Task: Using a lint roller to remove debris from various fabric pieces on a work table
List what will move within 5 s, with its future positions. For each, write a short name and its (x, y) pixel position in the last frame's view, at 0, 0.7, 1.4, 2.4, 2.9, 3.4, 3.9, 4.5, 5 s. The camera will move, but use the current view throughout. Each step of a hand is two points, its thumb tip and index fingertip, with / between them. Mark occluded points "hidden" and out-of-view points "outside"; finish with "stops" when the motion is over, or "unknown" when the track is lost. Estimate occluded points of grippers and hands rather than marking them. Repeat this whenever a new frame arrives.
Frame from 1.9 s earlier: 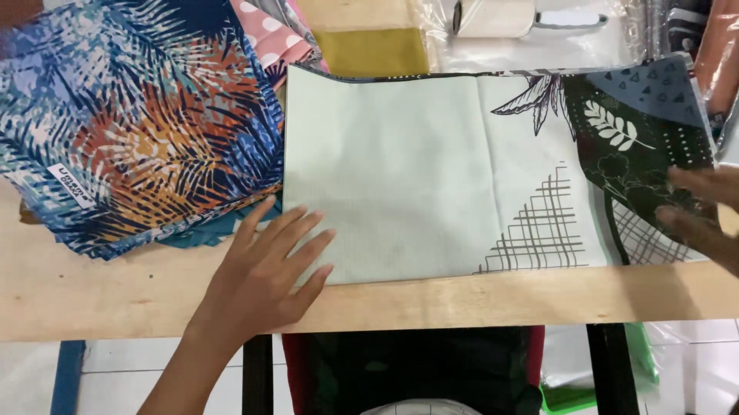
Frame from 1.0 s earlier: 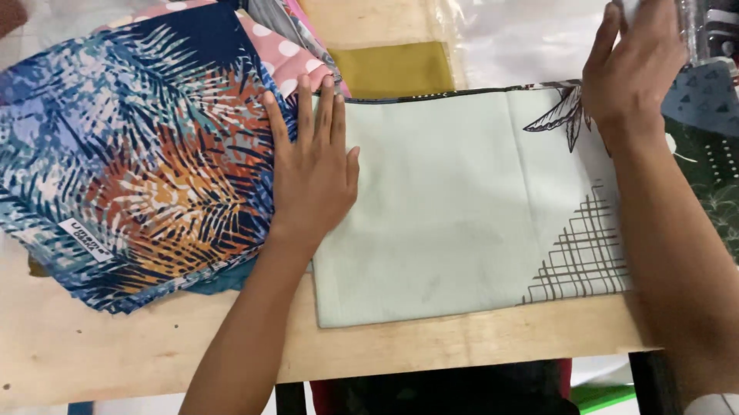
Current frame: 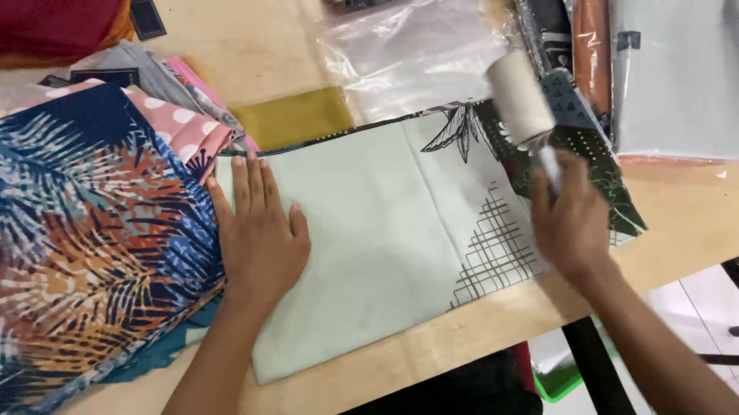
white lint roller: (527, 113) (410, 138) (271, 200) (426, 301) (562, 220) (587, 154) (592, 140) (538, 177) (593, 115)
left hand: (297, 210)/(263, 163) (254, 204)/(240, 155) (230, 193)/(212, 151) (333, 236)/(315, 189) (335, 235)/(306, 184) (337, 230)/(320, 175) stops
right hand: (532, 178)/(545, 164) (471, 178)/(475, 160) (359, 217)/(361, 190) (479, 336)/(484, 304) (567, 274)/(576, 246) (583, 224)/(597, 203) (597, 221)/(613, 207) (575, 237)/(590, 221) (606, 207)/(623, 174)

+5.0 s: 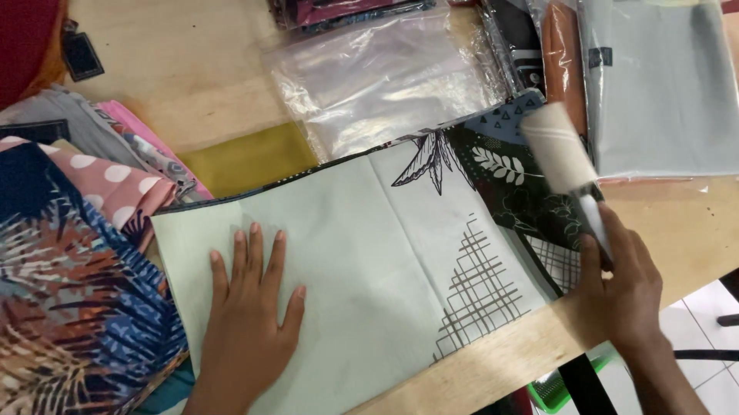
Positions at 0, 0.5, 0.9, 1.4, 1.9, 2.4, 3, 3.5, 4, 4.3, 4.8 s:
white lint roller: (566, 164) (535, 151) (520, 176) (513, 165) (521, 161) (554, 140) (509, 168) (539, 146) (563, 133) (536, 147) (562, 133)
right hand: (589, 241)/(604, 206) (587, 205)/(599, 181) (571, 221)/(583, 200) (572, 210)/(584, 205) (569, 211)/(578, 207) (588, 204)/(597, 205) (572, 213)/(582, 209) (575, 205)/(587, 200) (589, 205)/(599, 197) (578, 206)/(585, 192) (601, 205)/(602, 193)

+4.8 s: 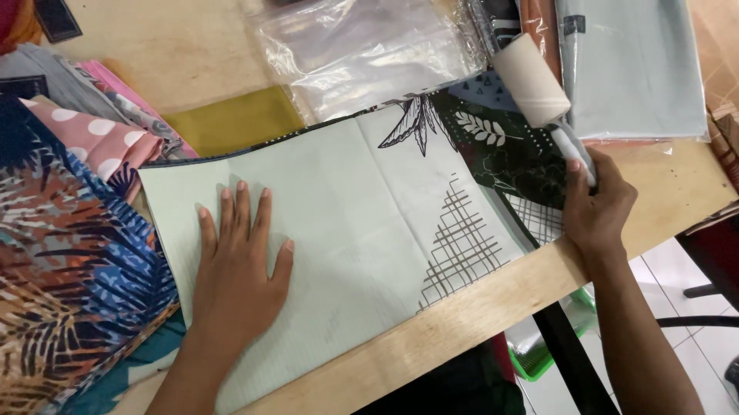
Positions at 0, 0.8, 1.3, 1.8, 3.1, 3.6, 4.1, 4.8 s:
white lint roller: (538, 95) (564, 233) (590, 216) (467, 271) (187, 404) outside outside (204, 384)
left hand: (288, 244)/(265, 191) (289, 247)/(267, 192) (289, 249)/(267, 194) (405, 373)/(389, 350) outside outside outside outside
right hand: (573, 161)/(575, 152) (607, 285)/(620, 278) (627, 277)/(632, 285) (477, 383)/(451, 367) (495, 214)/(506, 230) (495, 213)/(508, 230) (499, 216)/(514, 237) (529, 250)/(523, 257)

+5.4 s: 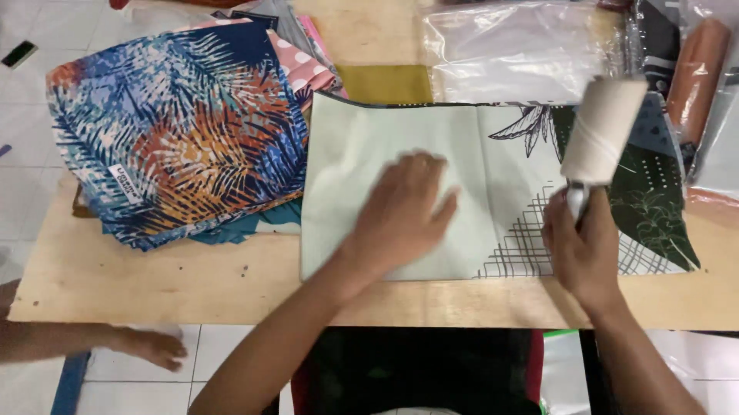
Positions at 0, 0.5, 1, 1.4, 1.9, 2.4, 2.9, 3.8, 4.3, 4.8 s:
white lint roller: (598, 145) (472, 155) (555, 109) (552, 116) (512, 118) (492, 131) (550, 168) (638, 141) (643, 141) (637, 143)
left hand: (457, 197)/(440, 179) (397, 156)/(382, 116) stops
right hand: (554, 198)/(555, 209) (505, 179)/(517, 173) (556, 160)/(573, 154) (553, 163)/(571, 152) (530, 167)/(545, 155) (520, 173)/(534, 170) (580, 214)/(588, 183) (642, 202)/(656, 200) (644, 201)/(652, 215) (643, 199)/(654, 217)

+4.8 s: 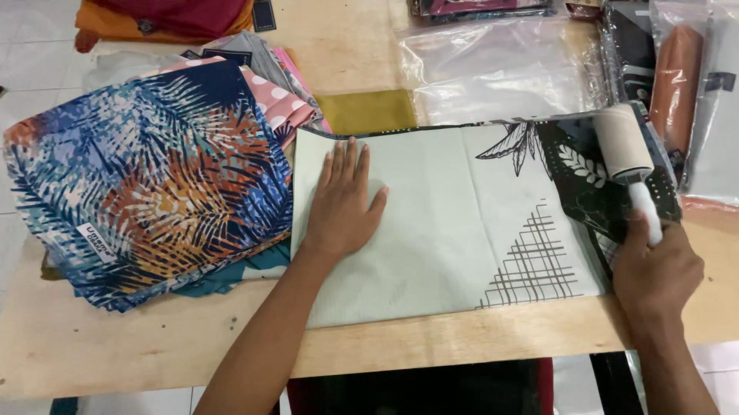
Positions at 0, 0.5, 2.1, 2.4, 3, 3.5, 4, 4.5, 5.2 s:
white lint roller: (626, 157) (633, 164) (719, 258) (652, 260) (690, 203) (476, 66) (480, 80) (488, 83) (488, 83)
left hand: (385, 189)/(365, 146) (384, 190)/(366, 148) (383, 191)/(366, 149) (385, 189)/(364, 148) (385, 187)/(363, 145) (384, 186)/(362, 143) (385, 184)/(366, 143) (382, 202)/(396, 185) (632, 188)/(647, 200)
right hand: (639, 214)/(651, 229) (640, 229)/(640, 252) (731, 349)/outside (689, 328)/(686, 319) (723, 302)/(727, 306) (531, 96)/(530, 79) (540, 105)/(548, 72) (591, 140)/(596, 111) (682, 265)/(703, 258)

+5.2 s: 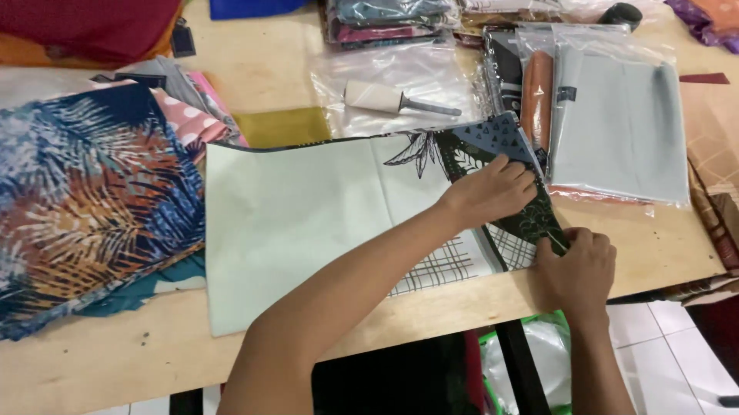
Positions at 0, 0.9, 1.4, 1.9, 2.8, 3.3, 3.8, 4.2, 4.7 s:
mint and dark green patterned scarf: (387, 217) (402, 234) (319, 215) (295, 226) (307, 228) (308, 226) (314, 241) (347, 154) (344, 176)
left hand: (504, 182)/(516, 191) (486, 154)/(523, 162) (297, 122)/(289, 146) (202, 153)/(202, 171) (224, 300)/(209, 305) (229, 312)/(210, 300) (205, 298)/(209, 291) (167, 98)/(188, 113) (264, 224)/(266, 231)
right hand: (549, 242)/(566, 236) (539, 228)/(549, 218) (317, 291)/(308, 271) (235, 309)/(223, 294) (361, 230)/(397, 241) (378, 244)/(385, 259) (402, 249)/(394, 247) (488, 59)/(464, 81) (428, 197)/(424, 205)

